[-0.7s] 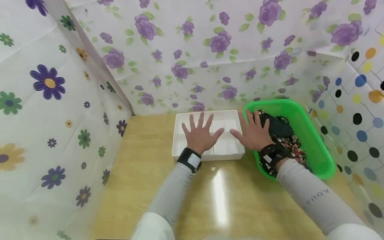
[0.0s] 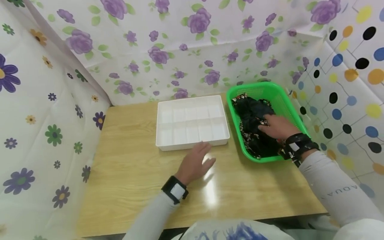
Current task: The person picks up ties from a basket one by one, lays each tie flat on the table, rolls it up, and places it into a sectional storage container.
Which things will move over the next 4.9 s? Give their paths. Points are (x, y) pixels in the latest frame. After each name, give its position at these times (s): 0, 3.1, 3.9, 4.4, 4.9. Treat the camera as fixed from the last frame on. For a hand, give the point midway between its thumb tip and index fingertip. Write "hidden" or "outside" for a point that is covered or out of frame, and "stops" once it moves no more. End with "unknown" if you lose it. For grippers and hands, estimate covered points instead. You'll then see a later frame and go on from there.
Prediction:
dark green necktie: (257, 117) (218, 198) (210, 181) stops
left hand: (211, 150) (131, 166) (123, 170) (121, 179) (127, 174)
right hand: (254, 123) (261, 174) (277, 178) (284, 180) unknown

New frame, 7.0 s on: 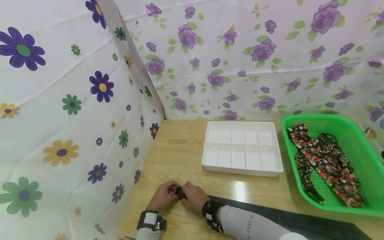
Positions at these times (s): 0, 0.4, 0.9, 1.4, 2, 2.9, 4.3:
dark green necktie: (267, 213) (267, 213) (268, 214) (268, 214) (268, 213) (275, 216) (275, 215)
left hand: (178, 189) (179, 192) (180, 194) (184, 189) (187, 196) stops
right hand: (181, 194) (184, 196) (185, 197) (187, 197) (189, 196) (188, 193) (194, 198)

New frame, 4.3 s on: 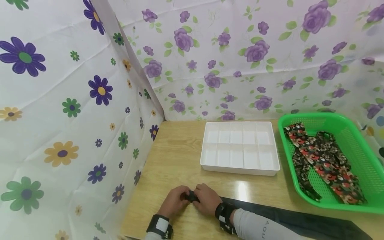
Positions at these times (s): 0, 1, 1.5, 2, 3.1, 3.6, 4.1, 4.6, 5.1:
left hand: (188, 196) (187, 192) (188, 195) (190, 197) (193, 198) (194, 196) (196, 196) stops
right hand: (193, 198) (193, 199) (193, 199) (193, 199) (197, 196) (198, 195) (195, 193) (199, 194) (202, 194)

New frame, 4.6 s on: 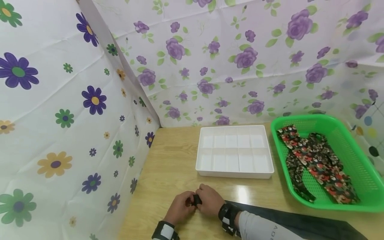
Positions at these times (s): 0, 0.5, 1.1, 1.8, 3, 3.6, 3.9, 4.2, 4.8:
dark green necktie: (274, 215) (275, 215) (277, 216) (277, 217) (282, 218) (284, 220) stops
left hand: (193, 202) (194, 201) (194, 201) (195, 197) (204, 201) (206, 201) stops
right hand: (195, 199) (198, 199) (200, 201) (201, 202) (205, 200) (212, 202) stops

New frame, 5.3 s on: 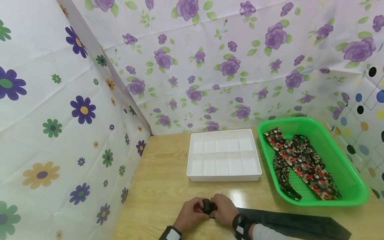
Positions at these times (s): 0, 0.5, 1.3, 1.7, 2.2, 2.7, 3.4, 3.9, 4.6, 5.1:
left hand: (203, 208) (205, 208) (209, 207) (211, 208) (210, 207) (211, 206) (211, 207) (215, 208) (216, 210) (219, 210)
right hand: (208, 209) (207, 205) (216, 210) (217, 210) (217, 211) (217, 210) (212, 208) (215, 209) (221, 212) (223, 210)

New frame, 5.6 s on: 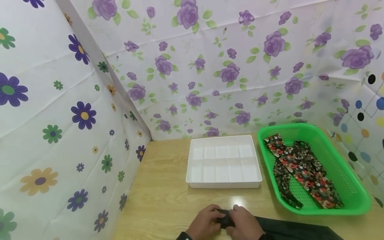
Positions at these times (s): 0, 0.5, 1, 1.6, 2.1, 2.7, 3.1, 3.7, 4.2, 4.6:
left hand: (220, 218) (221, 219) (218, 214) (221, 214) (223, 215) (226, 215) (228, 214) (229, 216) (230, 213) (233, 215)
right hand: (224, 222) (224, 218) (226, 219) (227, 216) (229, 217) (228, 214) (233, 214) (235, 216) (236, 218) (238, 220)

